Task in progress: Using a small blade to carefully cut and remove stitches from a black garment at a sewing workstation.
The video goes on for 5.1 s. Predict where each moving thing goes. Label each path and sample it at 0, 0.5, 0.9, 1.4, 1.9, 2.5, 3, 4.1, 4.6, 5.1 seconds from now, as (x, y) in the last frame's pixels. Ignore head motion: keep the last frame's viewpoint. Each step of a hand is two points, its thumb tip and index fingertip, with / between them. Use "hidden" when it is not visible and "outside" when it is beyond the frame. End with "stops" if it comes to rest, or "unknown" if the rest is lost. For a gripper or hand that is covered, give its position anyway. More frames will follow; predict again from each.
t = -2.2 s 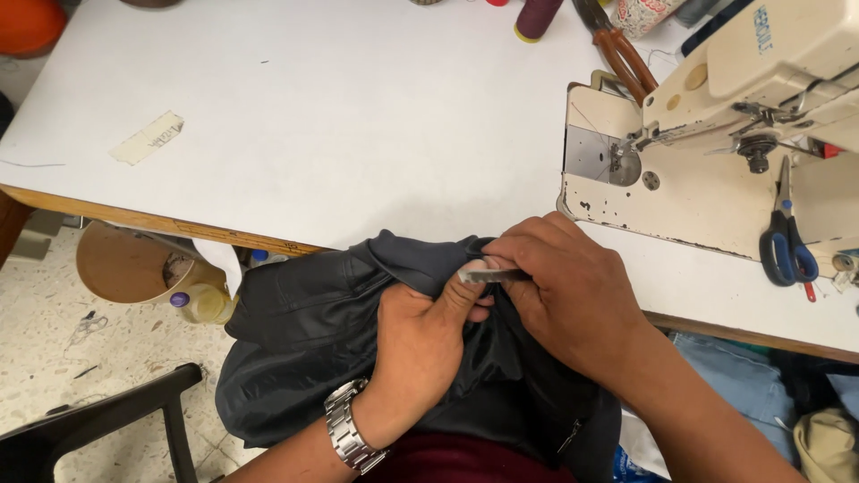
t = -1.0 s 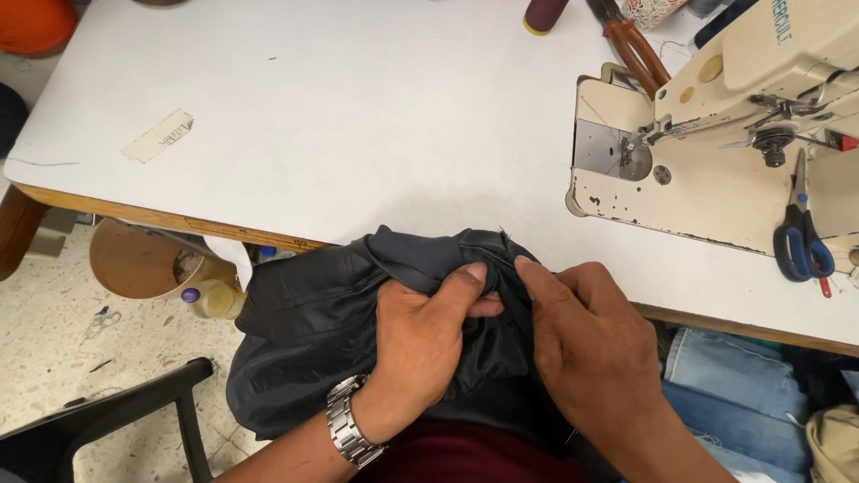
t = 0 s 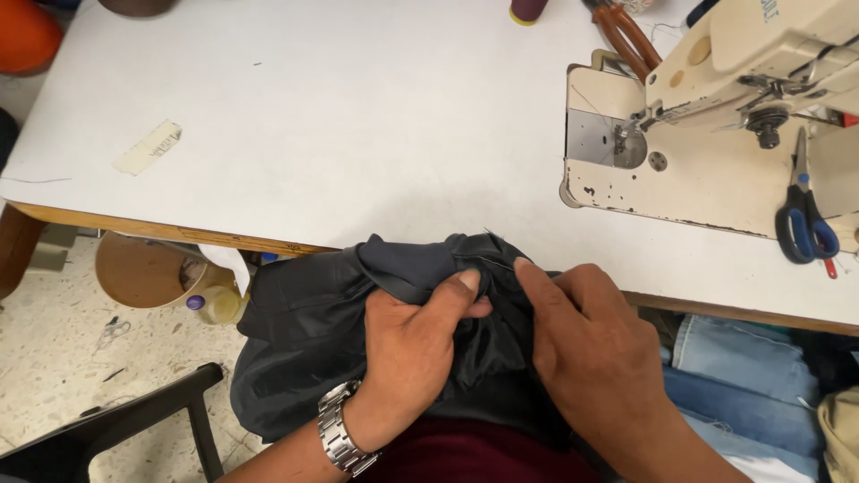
black garment: (423, 338) (419, 333) (417, 334) (420, 332) (419, 335) (422, 333) (419, 333) (434, 328) stops
small metal blade: (507, 266) (500, 263) (488, 253) (494, 262) (491, 256) (502, 263) (506, 261) (556, 259) (555, 243) (523, 243)
left hand: (468, 275)/(489, 303) (459, 260)/(433, 314) (466, 271)/(476, 287) (481, 266)/(452, 305) (484, 266)/(451, 307) (476, 263)/(490, 288) (483, 271)/(480, 297) (497, 277)/(474, 303) (508, 261)/(483, 295) (500, 258)/(486, 290)
right hand: (553, 293)/(526, 263) (539, 298)/(518, 261) (542, 287)/(505, 254) (540, 292)/(512, 263) (528, 285)/(510, 257) (534, 293)/(519, 265) (546, 296)/(526, 264) (535, 263)/(537, 234) (509, 242)/(499, 210) (566, 267)/(546, 243)

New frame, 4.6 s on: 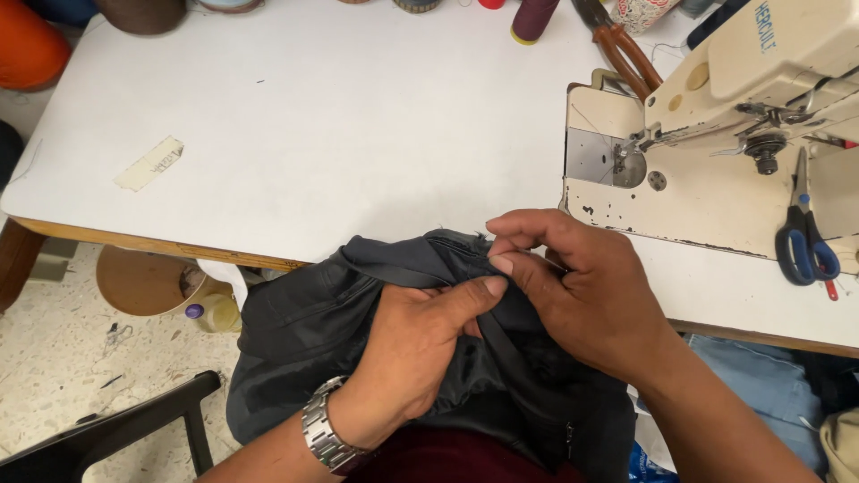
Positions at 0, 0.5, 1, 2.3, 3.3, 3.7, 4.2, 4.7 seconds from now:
small metal blade: (548, 262) (516, 261) (504, 264) (507, 286) (517, 241) (529, 233) (540, 272) (522, 274)
left hand: (501, 279)/(475, 314) (493, 276)/(478, 309) (491, 284)/(470, 310) (498, 298)/(503, 290) (458, 270)/(465, 329) (488, 284)/(478, 309) (495, 288)/(462, 324) (499, 272)/(507, 287)
right hand: (502, 260)/(492, 228) (559, 286)/(538, 262) (548, 283)/(524, 262) (567, 307)/(534, 285) (479, 244)/(488, 271) (485, 242)/(481, 246) (527, 269)/(515, 272) (558, 299)/(539, 261)

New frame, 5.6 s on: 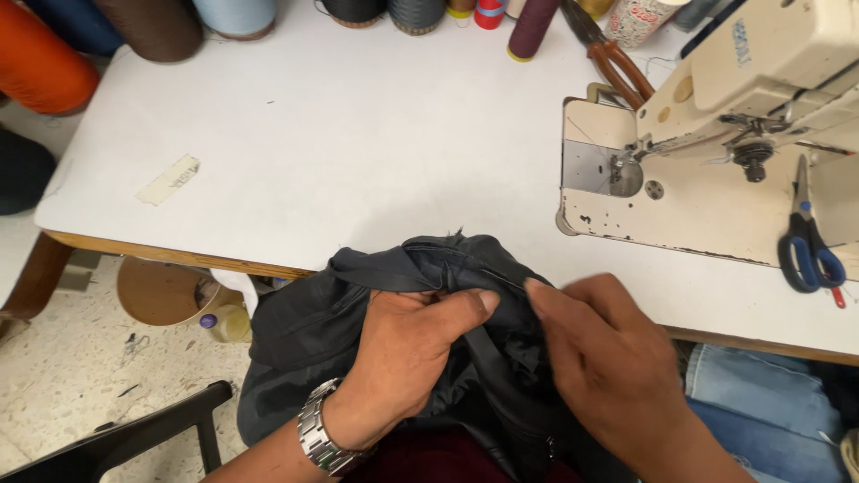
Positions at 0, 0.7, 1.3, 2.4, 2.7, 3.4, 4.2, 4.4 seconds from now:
black garment: (436, 352) (429, 359) (421, 348) (454, 362) (452, 390) outside outside (459, 480)
small metal blade: (514, 286) (522, 297) (509, 340) (582, 294) (572, 362) outside outside outside
left hand: (493, 293)/(484, 315) (470, 290)/(478, 331) (462, 280)/(473, 308) (471, 297)/(488, 287) (471, 319)/(489, 326) outside outside outside
right hand: (557, 310)/(534, 286) (500, 280)/(489, 279) (471, 314)/(499, 279) (526, 290)/(533, 274) (538, 320)/(547, 322) outside outside outside

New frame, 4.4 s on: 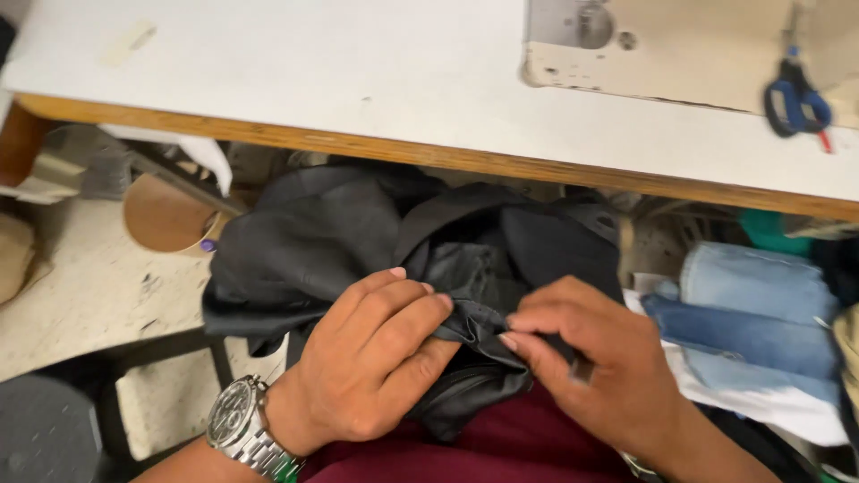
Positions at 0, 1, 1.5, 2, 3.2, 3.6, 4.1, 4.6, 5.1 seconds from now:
black garment: (409, 275) (372, 293) (367, 298) (369, 296) (408, 145) (399, 111) (402, 103) (419, 114) (414, 127)
small metal blade: (577, 365) (537, 394) (455, 402) (473, 386) outside outside outside outside outside
left hand: (457, 344)/(441, 342) (406, 415)/(405, 394) (418, 429)/(434, 399) (418, 432)/(427, 388) (417, 23)/(386, 68) outside/(380, 6) outside (422, 24)/outside (424, 22)/(391, 1)
right hand: (507, 342)/(510, 320) (507, 417)/(492, 366) (513, 396)/(473, 391) (536, 386)/(497, 377) outside outside outside outside outside

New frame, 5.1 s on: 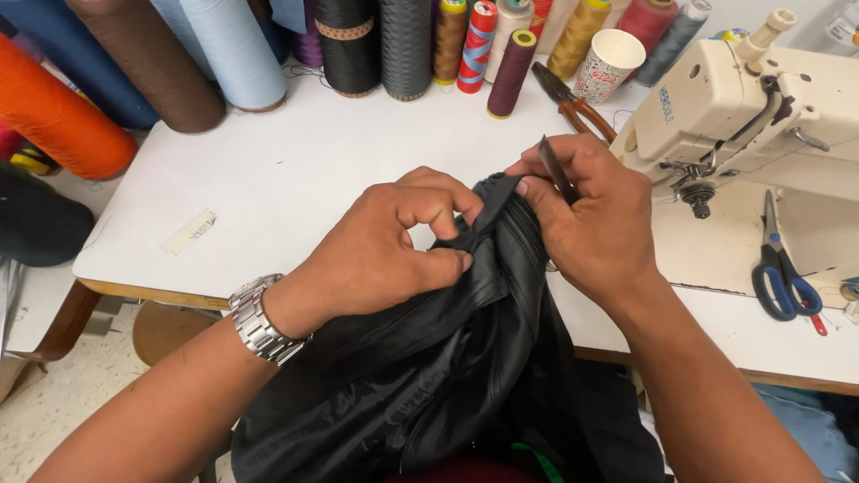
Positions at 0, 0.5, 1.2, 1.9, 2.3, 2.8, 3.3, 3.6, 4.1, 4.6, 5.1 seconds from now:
black garment: (450, 349) (457, 378) (446, 376) (444, 387) (434, 382) (429, 389) (428, 391) (425, 391) (437, 405) (436, 400) (420, 395)
small metal blade: (557, 170) (530, 241) (493, 335) (550, 317) (510, 307) (471, 328) (474, 335) (478, 338) (526, 322) (488, 311) (454, 314)
left hand: (461, 263)/(435, 256) (472, 322)/(425, 313) (456, 329)/(453, 332) (436, 330)/(433, 356) (454, 345)/(456, 337) (454, 351)/(463, 339) (448, 352)/(456, 345) (446, 351)/(452, 345) (434, 358)/(446, 351) (448, 341)/(451, 334) (437, 342)/(440, 338)
right hand: (526, 183)/(525, 167) (510, 236)/(526, 204) (499, 362)/(510, 333) (476, 332)/(502, 314) (529, 334)/(506, 300) (512, 355)/(494, 326) (524, 363)/(497, 335) (532, 373)/(504, 342) (475, 333)/(457, 279) (484, 289)/(473, 299) (513, 339)/(479, 308)

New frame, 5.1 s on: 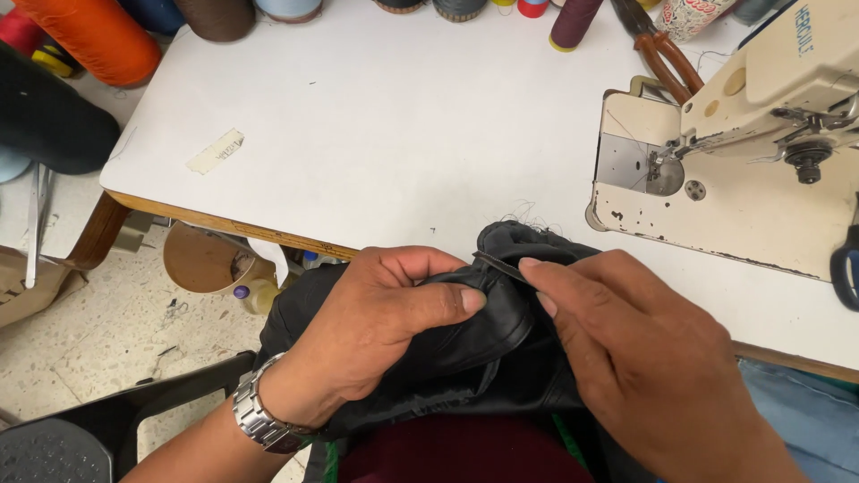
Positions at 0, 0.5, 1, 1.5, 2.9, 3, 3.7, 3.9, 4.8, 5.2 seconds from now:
black garment: (456, 349) (457, 348) (460, 352) (455, 352) (454, 362) (455, 363) (450, 394) (463, 412) (484, 436) (477, 426)
small metal blade: (503, 267) (488, 276) (486, 283) (528, 273) (549, 398) (563, 390) outside outside outside outside
left hand: (480, 295)/(483, 292) (481, 304)/(488, 296) (483, 309)/(486, 305) (467, 319)/(472, 310) (416, 312)/(410, 321) (407, 342)/(406, 367) (505, 450)/(513, 430) outside/(535, 469) outside outside
right hand: (567, 302)/(533, 264) (549, 316)/(517, 273) (565, 321)/(514, 289) (586, 310)/(562, 275) (489, 381)/(501, 386) (503, 371)/(515, 378) outside outside (821, 472)/outside outside

